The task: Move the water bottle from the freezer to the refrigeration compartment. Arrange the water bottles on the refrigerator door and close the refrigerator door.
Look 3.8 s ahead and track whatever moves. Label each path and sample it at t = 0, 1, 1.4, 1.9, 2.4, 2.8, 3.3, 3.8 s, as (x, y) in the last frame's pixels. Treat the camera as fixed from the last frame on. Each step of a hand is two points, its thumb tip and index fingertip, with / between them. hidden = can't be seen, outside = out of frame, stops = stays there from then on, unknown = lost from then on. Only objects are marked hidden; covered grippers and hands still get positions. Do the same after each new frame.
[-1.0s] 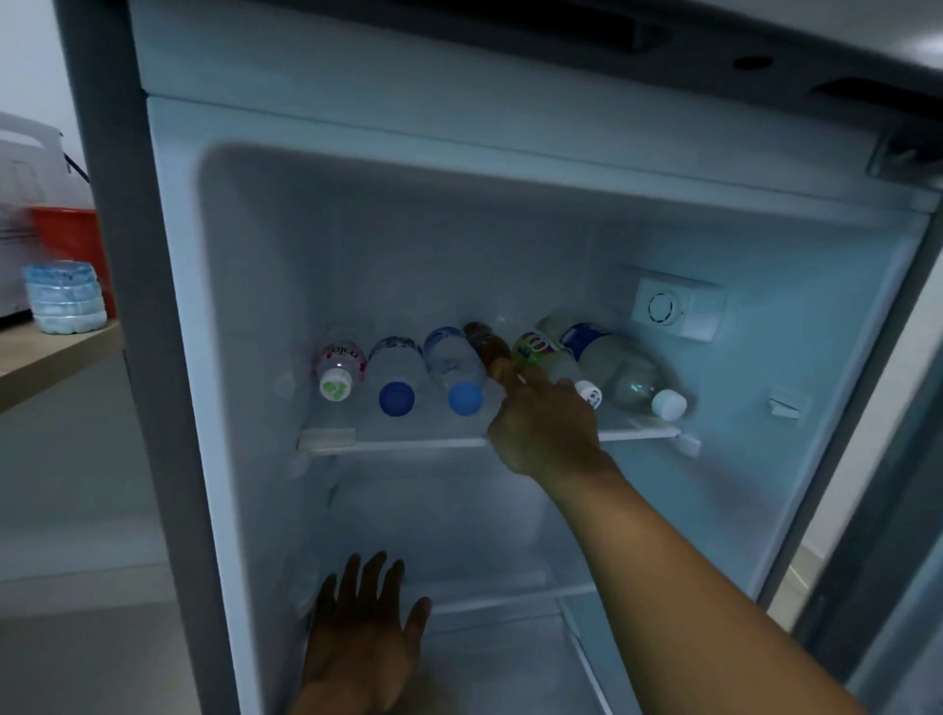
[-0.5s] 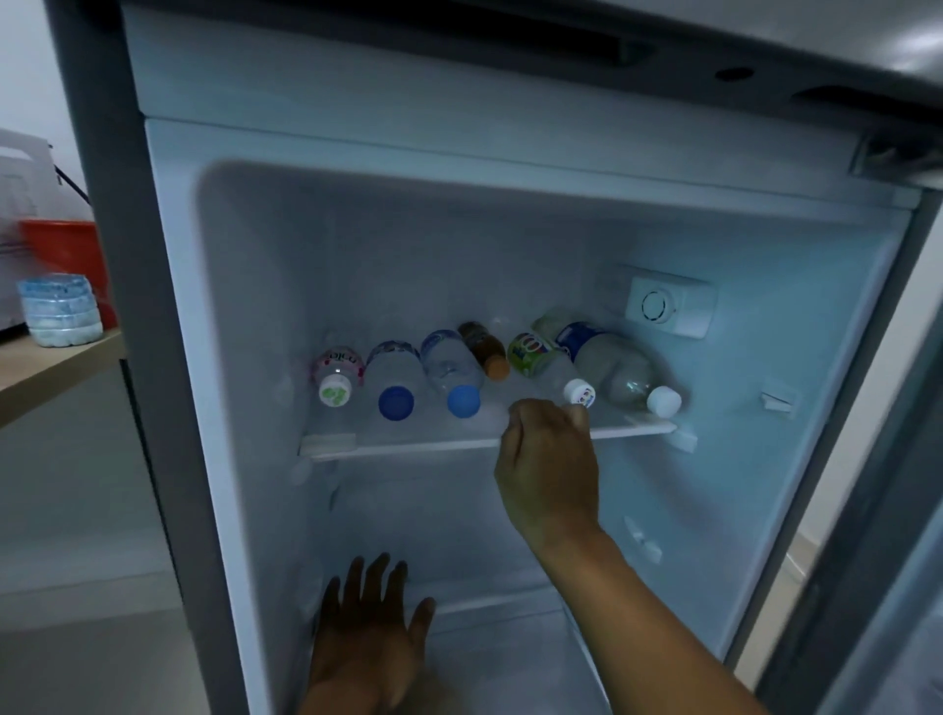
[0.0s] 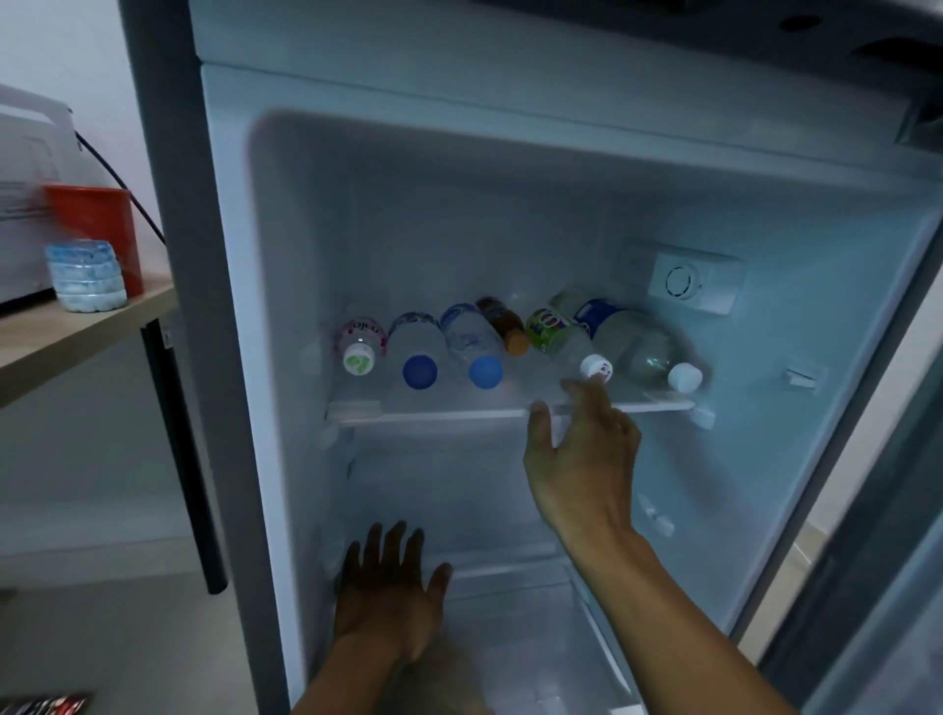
left hand: (444, 558)/(417, 520) (438, 578)/(415, 529) (540, 638)/(524, 613) outside outside outside outside unknown
right hand: (544, 400)/(568, 374) (465, 487)/(461, 428) (702, 712)/(698, 708) outside outside outside outside unknown

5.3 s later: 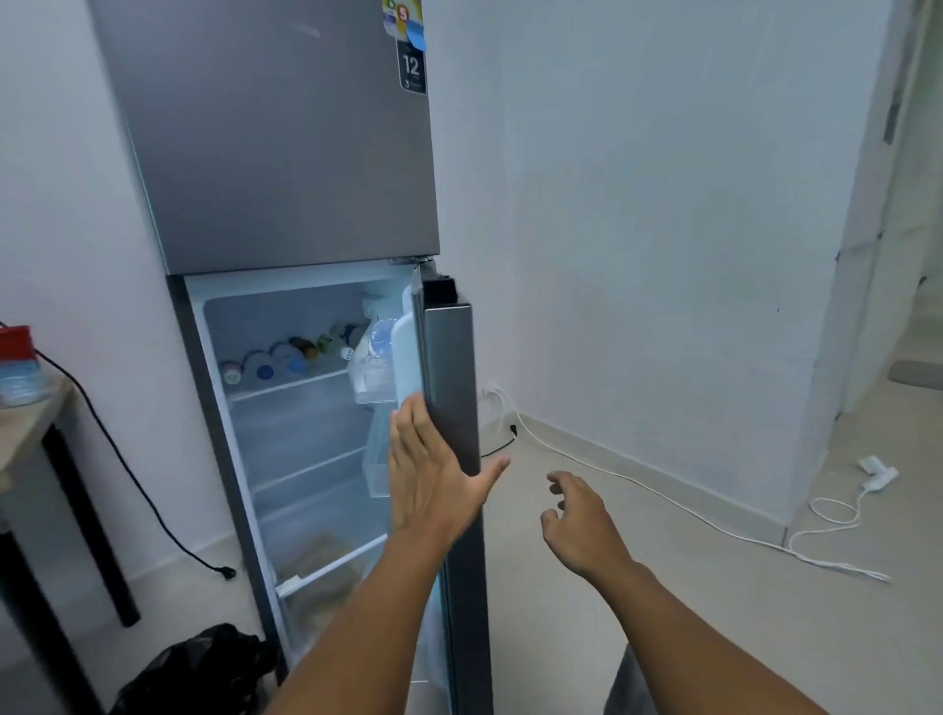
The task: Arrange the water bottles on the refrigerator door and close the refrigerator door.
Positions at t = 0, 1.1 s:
grey lower refrigerator door: (442, 494) (353, 459)
left hand: (505, 458)/(418, 397) (319, 423)/(286, 367)
right hand: (550, 511)/(548, 475) (377, 397)/(399, 350)

